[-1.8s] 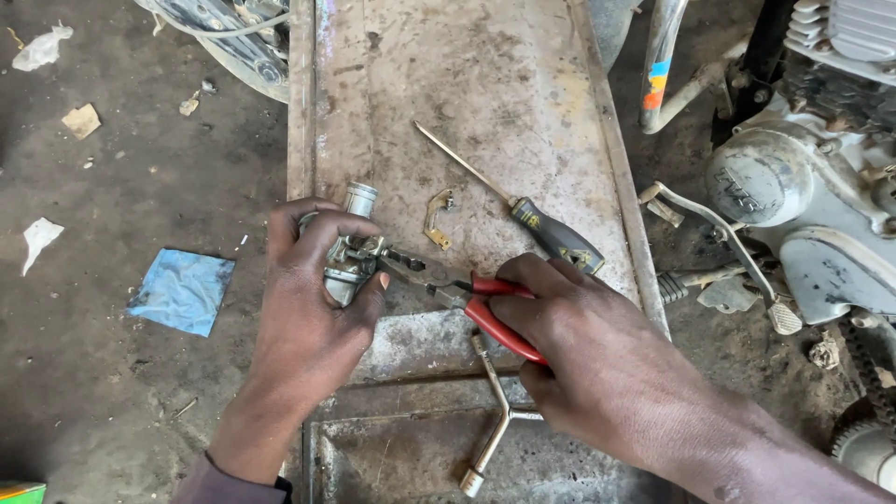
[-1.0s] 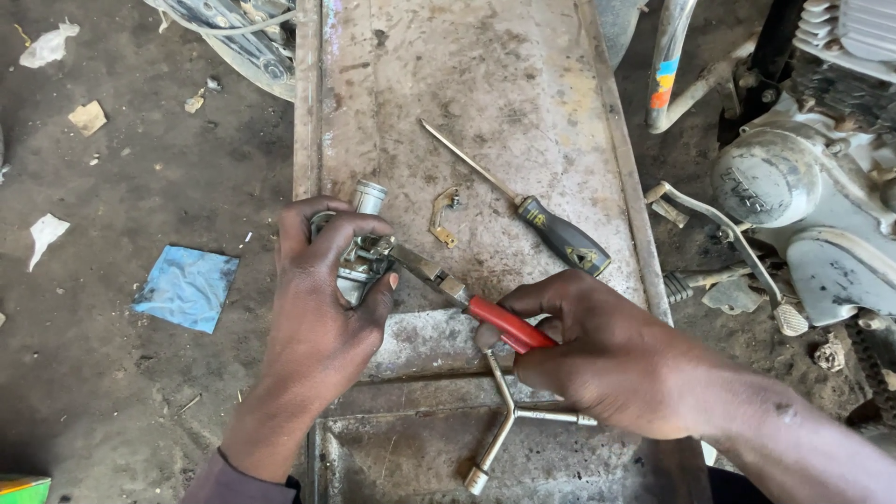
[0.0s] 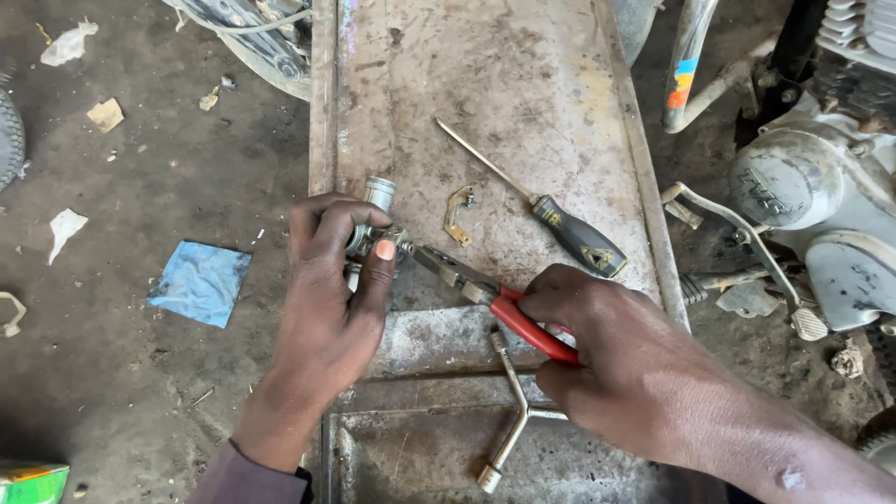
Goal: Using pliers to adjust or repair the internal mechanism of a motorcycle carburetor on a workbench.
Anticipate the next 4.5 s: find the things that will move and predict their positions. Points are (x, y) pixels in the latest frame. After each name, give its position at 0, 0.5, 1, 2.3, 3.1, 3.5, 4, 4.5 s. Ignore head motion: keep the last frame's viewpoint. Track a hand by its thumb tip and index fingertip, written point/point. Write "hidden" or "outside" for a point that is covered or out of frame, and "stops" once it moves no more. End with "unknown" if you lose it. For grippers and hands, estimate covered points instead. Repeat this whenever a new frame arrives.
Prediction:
left hand: (387, 247)/(387, 227) (392, 242)/(401, 218) (395, 248)/(405, 228) (399, 286)/(403, 234) (400, 285)/(408, 227) stops
right hand: (561, 372)/(534, 363) (563, 378)/(521, 356) (566, 356)/(529, 322) (551, 366)/(507, 331) (546, 341)/(500, 303) (538, 358)/(494, 321) (561, 342)/(517, 299) (538, 351)/(495, 317)

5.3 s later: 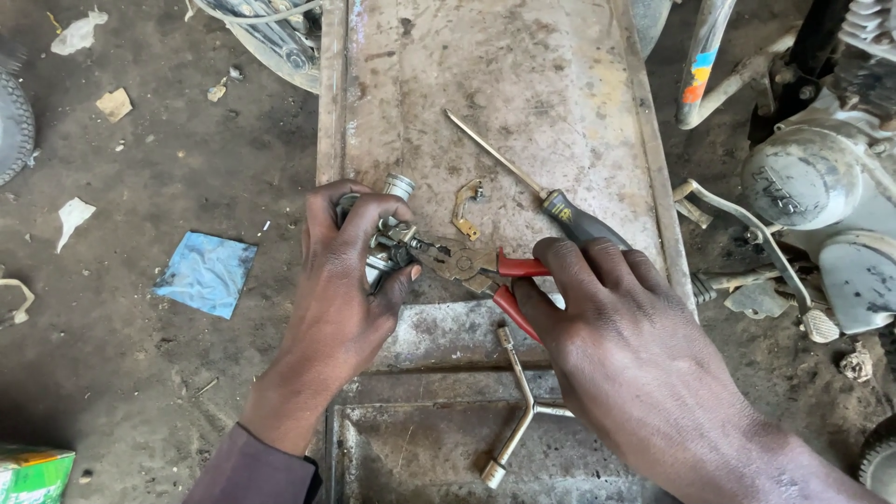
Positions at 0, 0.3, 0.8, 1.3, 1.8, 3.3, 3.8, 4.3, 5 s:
right hand: (567, 336)/(518, 294) (574, 347)/(511, 292) (598, 352)/(522, 285) (610, 346)/(519, 276) (601, 351)/(522, 282) (577, 345)/(522, 295) (592, 339)/(520, 284) (562, 350)/(522, 315) (561, 345)/(513, 302)

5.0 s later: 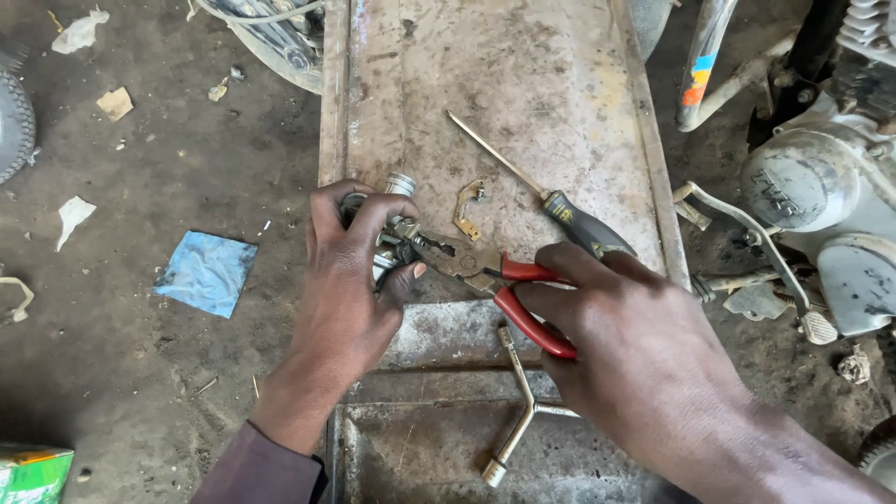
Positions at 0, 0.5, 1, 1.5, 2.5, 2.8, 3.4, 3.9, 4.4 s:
right hand: (561, 344)/(513, 301) (575, 336)/(531, 285) (564, 354)/(528, 287) (559, 346)/(554, 309) (565, 340)/(548, 282) (582, 336)/(535, 286) (557, 357)/(547, 330) (577, 340)/(526, 282) (594, 340)/(523, 282)

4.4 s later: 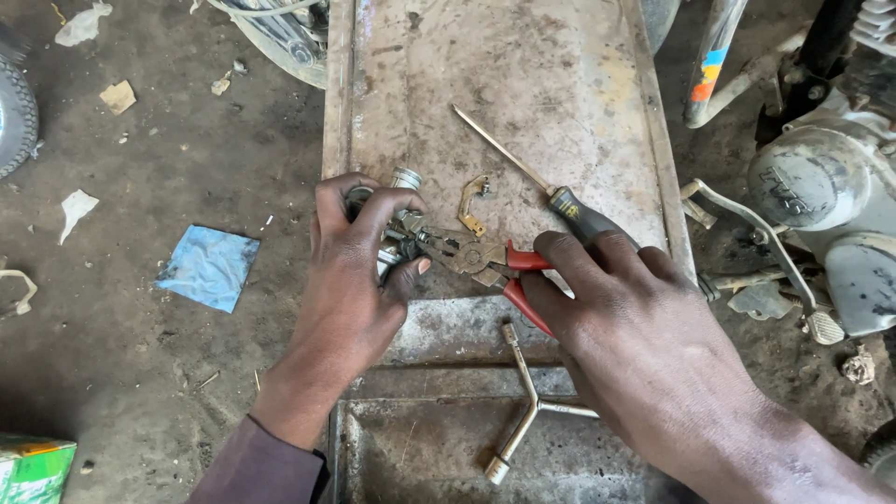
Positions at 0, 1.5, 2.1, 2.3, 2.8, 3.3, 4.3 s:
right hand: (598, 338)/(528, 278) (569, 343)/(527, 304) (597, 336)/(530, 275) (601, 329)/(535, 272) (588, 355)/(550, 303) (620, 322)/(538, 275) (607, 339)/(531, 271)

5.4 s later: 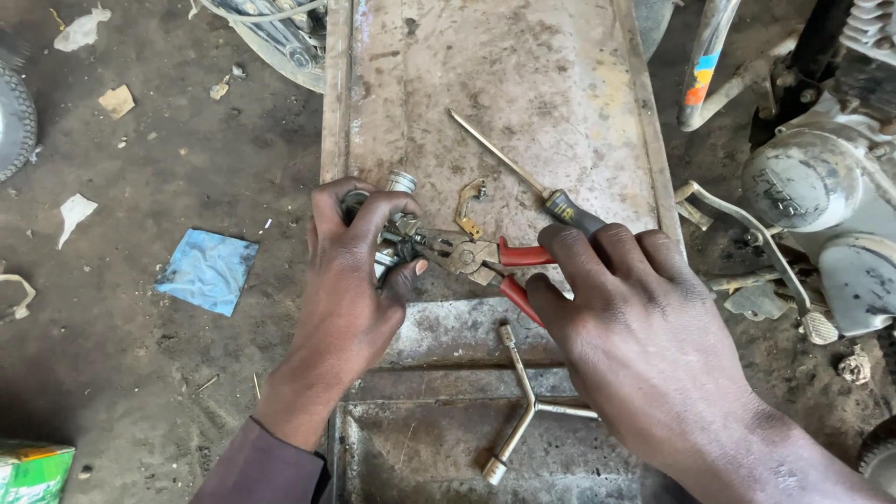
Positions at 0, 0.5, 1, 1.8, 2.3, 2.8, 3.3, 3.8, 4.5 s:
right hand: (580, 317)/(538, 290) (539, 333)/(516, 295) (585, 334)/(535, 296) (537, 308)/(532, 281) (567, 357)/(527, 293) (522, 310)/(520, 275) (593, 357)/(531, 278) (549, 340)/(526, 313) (580, 354)/(523, 289)

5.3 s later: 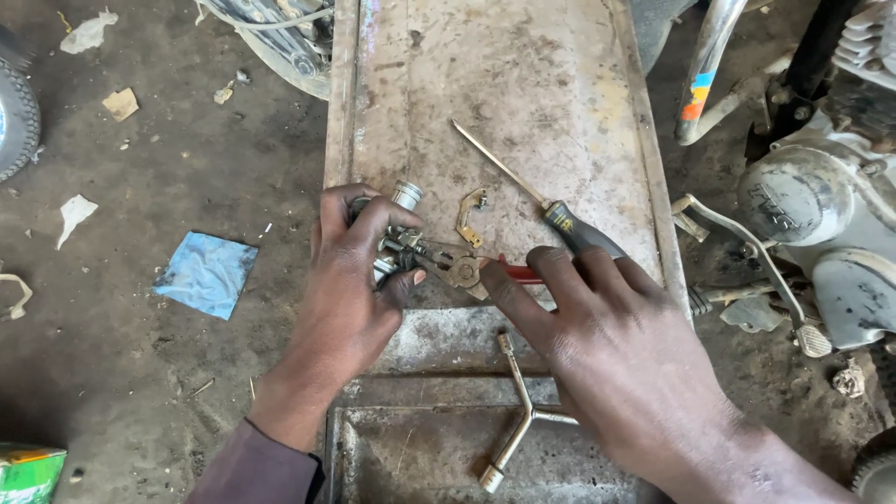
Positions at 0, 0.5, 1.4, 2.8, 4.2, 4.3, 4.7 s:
red-handled pliers: (503, 276) (503, 286) (503, 279) (492, 300) (503, 283) (502, 283) (497, 292)
right hand: (588, 348)/(496, 269) (567, 380)/(490, 267) (580, 340)/(496, 269) (542, 361)/(485, 280) (585, 351)/(496, 274) (590, 346)/(497, 276) (546, 358)/(486, 282)

